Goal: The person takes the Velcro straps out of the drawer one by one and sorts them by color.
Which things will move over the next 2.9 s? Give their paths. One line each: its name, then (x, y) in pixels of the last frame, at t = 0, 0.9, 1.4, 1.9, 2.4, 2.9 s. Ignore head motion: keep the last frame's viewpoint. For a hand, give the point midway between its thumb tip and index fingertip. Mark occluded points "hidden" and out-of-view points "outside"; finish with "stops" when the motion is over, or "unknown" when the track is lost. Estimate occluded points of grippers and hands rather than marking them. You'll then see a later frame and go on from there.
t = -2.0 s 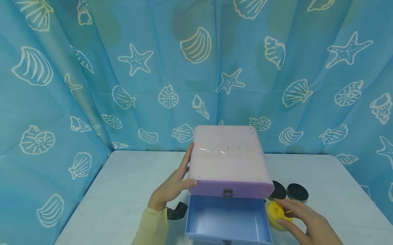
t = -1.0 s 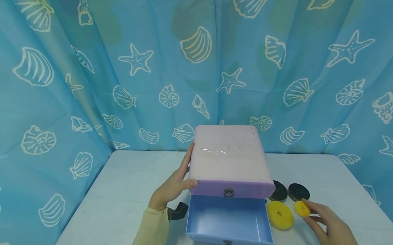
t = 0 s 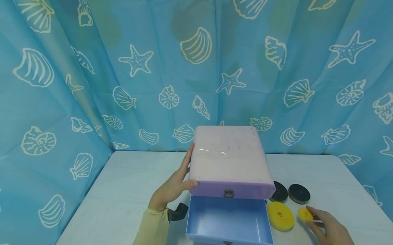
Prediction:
right hand: (304, 214) (303, 218) (303, 217) (304, 217) (298, 213) (293, 211)

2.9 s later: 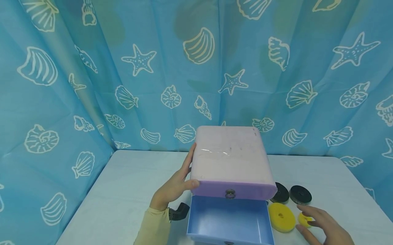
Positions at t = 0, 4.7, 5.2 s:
right hand: (294, 212) outside unknown

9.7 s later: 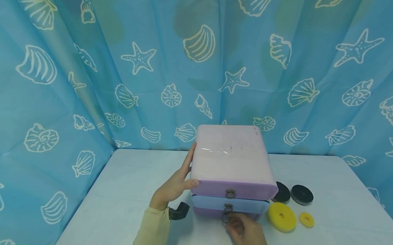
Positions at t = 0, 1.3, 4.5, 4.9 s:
purple plastic drawer: (227, 215) (227, 215) (227, 228) (227, 228)

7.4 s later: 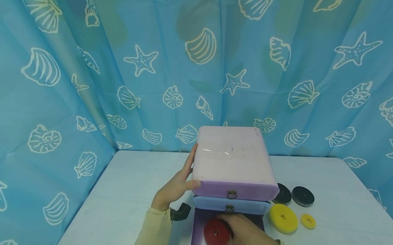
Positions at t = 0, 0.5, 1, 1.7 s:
red Velcro roll: (217, 232) (215, 231) (214, 230) (225, 231)
right hand: (214, 227) (217, 226) (219, 225) (230, 227)

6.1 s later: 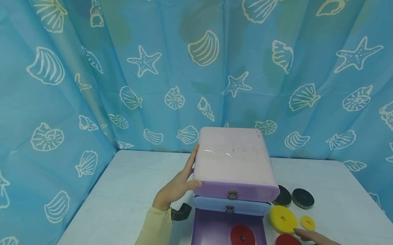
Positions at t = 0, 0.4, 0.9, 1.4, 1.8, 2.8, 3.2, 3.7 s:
right hand: (293, 237) (287, 230) (272, 226) (259, 226) (251, 230) (241, 233) stops

